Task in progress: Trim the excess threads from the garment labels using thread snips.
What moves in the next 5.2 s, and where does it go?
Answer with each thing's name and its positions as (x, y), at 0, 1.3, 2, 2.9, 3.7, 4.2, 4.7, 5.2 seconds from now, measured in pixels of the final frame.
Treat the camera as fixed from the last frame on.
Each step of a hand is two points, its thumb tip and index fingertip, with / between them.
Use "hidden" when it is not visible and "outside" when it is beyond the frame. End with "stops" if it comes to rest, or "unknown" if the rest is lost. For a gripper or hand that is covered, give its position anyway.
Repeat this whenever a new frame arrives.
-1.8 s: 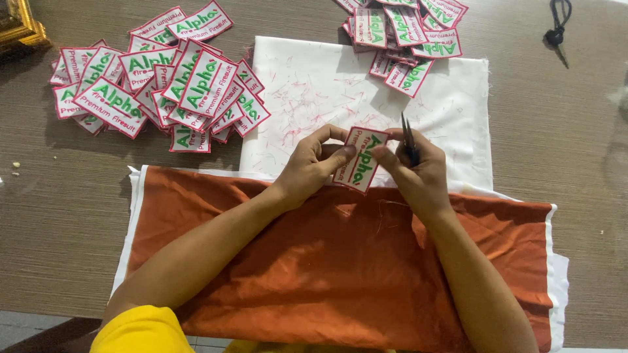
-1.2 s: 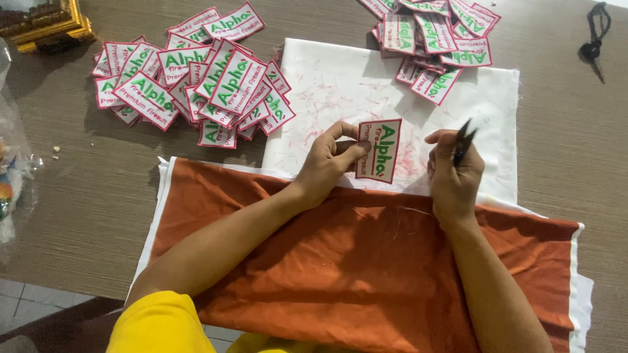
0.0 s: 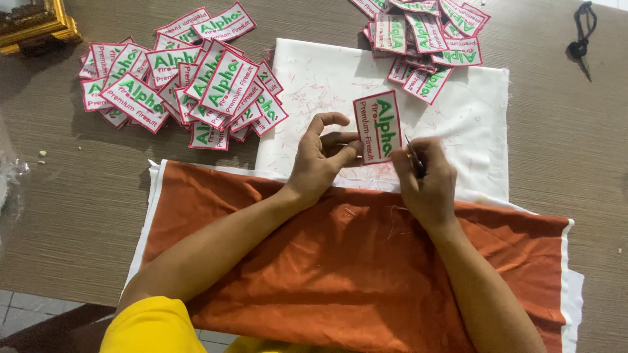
Alpha garment label with red border: (378, 127) (385, 151) (376, 127) (346, 112) (352, 119) stops
black thread snips: (415, 160) (407, 163) (412, 159) (396, 150) (410, 153) (397, 154) (399, 152) (407, 155)
left hand: (363, 145)/(353, 120) (366, 157)/(366, 120) (360, 145)/(357, 114) (356, 136)/(348, 117) (363, 140)/(359, 125) (364, 140)/(361, 127) (366, 144)/(368, 135) (362, 144)/(364, 134)
right hand: (397, 150)/(409, 154) (389, 159)/(408, 156) (375, 163)/(389, 162) (379, 152)/(398, 141) (394, 149)/(407, 148) (381, 152)/(401, 147) (387, 150)/(401, 146) (393, 151)/(405, 153)

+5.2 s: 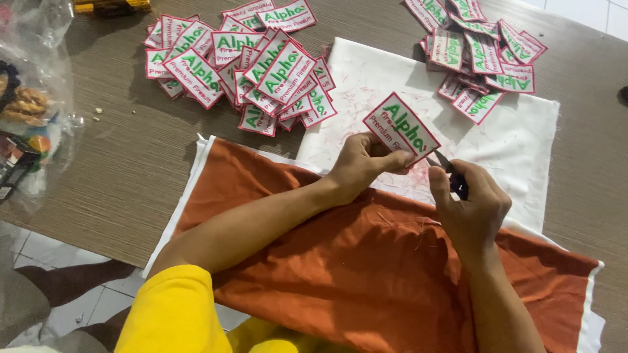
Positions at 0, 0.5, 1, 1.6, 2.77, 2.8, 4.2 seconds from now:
Alpha garment label with red border: (401, 129) (403, 132) (402, 137) (403, 137) (410, 175) stops
black thread snips: (451, 174) (444, 177) (454, 177) (447, 181) (466, 180) (460, 179) (455, 174)
left hand: (409, 155)/(411, 146) (416, 161)/(412, 151) (417, 160)/(413, 150) (414, 157)/(411, 151) (423, 176)/(431, 156) (426, 178)/(437, 157) (410, 161)/(428, 152)
right hand: (438, 168)/(449, 171) (425, 167)/(437, 170) (436, 162)/(436, 168) (415, 174)/(442, 156) (453, 164)/(458, 163) (450, 164)/(456, 163) (446, 164)/(451, 172)

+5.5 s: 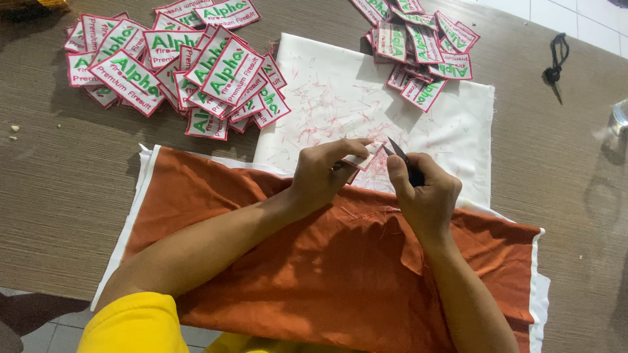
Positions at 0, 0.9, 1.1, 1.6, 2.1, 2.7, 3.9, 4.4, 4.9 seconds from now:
Alpha garment label with red border: (363, 159) (368, 167) (370, 166) (363, 161) (364, 165) (372, 172) (359, 156) (366, 171) (355, 160)
black thread snips: (405, 163) (403, 181) (409, 183) (402, 168) (393, 175) (432, 179) (434, 154) (417, 156) (388, 168)
left hand: (359, 158)/(366, 156) (369, 167)/(365, 171) (370, 164)/(366, 169) (363, 158)/(361, 163) (364, 159)/(364, 160) (375, 171)/(370, 140) (364, 148)/(366, 137) (369, 160)/(376, 136) (357, 140)/(360, 133)
right hand: (398, 154)/(400, 166) (385, 172)/(384, 158) (386, 172)/(384, 168) (388, 167)/(402, 159) (378, 171)/(387, 167) (407, 171)/(401, 167) (422, 146)/(408, 152) (388, 161)/(399, 153) (378, 164)/(387, 170)

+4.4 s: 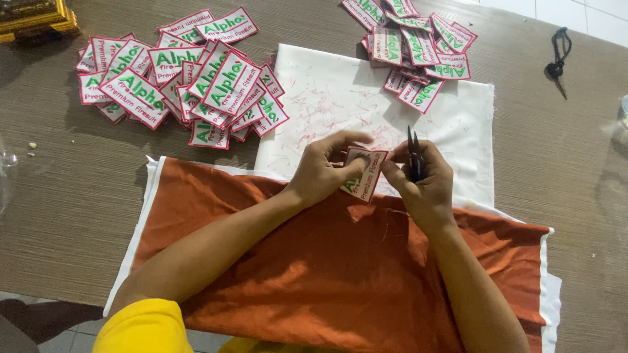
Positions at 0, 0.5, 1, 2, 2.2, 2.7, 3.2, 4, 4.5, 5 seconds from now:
Alpha garment label with red border: (363, 174) (352, 163) (358, 173) (356, 173) (356, 173) (360, 175) (373, 184) (369, 186) (374, 185) (366, 173)
black thread snips: (414, 157) (385, 170) (387, 165) (392, 170) (391, 169) (409, 163) (411, 159) (416, 158) (424, 155) (390, 154)
left hand: (365, 163)/(372, 139) (353, 143)/(357, 137) (362, 153)/(368, 152) (361, 150)/(366, 151) (361, 150)/(367, 154) (364, 152)/(368, 154) (377, 163)/(379, 155) (372, 162)/(371, 151) (377, 165)/(377, 155) (367, 148)/(367, 141)
right hand: (385, 163)/(396, 155) (374, 167)/(385, 171) (374, 165)/(390, 165) (378, 166)/(392, 169) (377, 166)/(389, 170) (398, 160)/(400, 165) (378, 165)/(387, 154) (381, 165)/(391, 150) (405, 150)/(395, 155) (393, 150)/(381, 166)

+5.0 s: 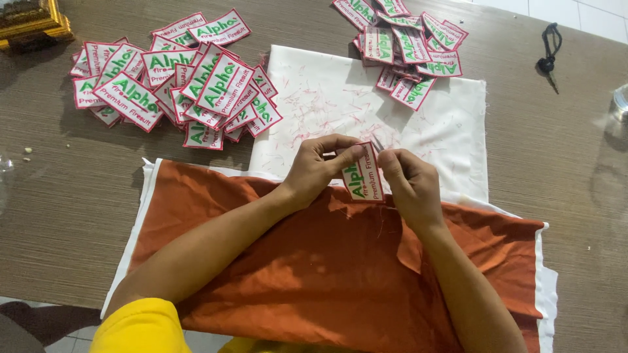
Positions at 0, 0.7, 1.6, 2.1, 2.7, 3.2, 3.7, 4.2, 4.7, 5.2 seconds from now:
Alpha garment label with red border: (361, 173) (362, 173) (352, 162) (353, 163) (355, 165) (361, 166) (354, 157) (363, 153) (363, 143) (367, 137)
black thread snips: (384, 153) (377, 152) (373, 153) (373, 153) (373, 152) (389, 168) (397, 157) (405, 155) (403, 153) (408, 149)
left hand: (361, 148)/(361, 141) (361, 146)/(362, 143) (357, 148)/(356, 138) (358, 147)/(358, 140) (362, 153)/(362, 145) (367, 154)/(365, 145) (355, 139)/(353, 133) (357, 136)/(356, 128) (335, 116)/(334, 112) (362, 142)/(363, 137)
right hand: (386, 149)/(375, 166) (385, 150)/(372, 170) (385, 155)/(375, 176) (386, 155)/(375, 171) (383, 153)/(373, 170) (403, 145)/(384, 165) (374, 157)/(374, 165) (386, 156)/(383, 164) (384, 152)/(386, 162) (388, 150)/(386, 153)

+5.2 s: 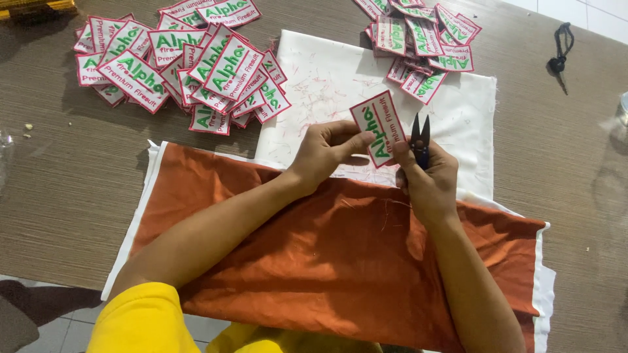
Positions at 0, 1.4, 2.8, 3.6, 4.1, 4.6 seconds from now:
Alpha garment label with red border: (379, 129) (364, 110) (353, 130) (355, 133) (356, 136) (353, 131)
black thread snips: (420, 143) (426, 138) (397, 143) (394, 148) (395, 149) (409, 148)
left hand: (375, 134)/(375, 129) (355, 116)/(355, 119) (369, 139)/(362, 120) (370, 142)/(366, 127) (371, 145)/(366, 131) (367, 138)/(362, 126)
right hand: (400, 144)/(397, 146) (423, 140)/(419, 138) (405, 143)/(392, 160) (401, 143)/(387, 166) (402, 141)/(389, 173) (413, 148)/(400, 169)

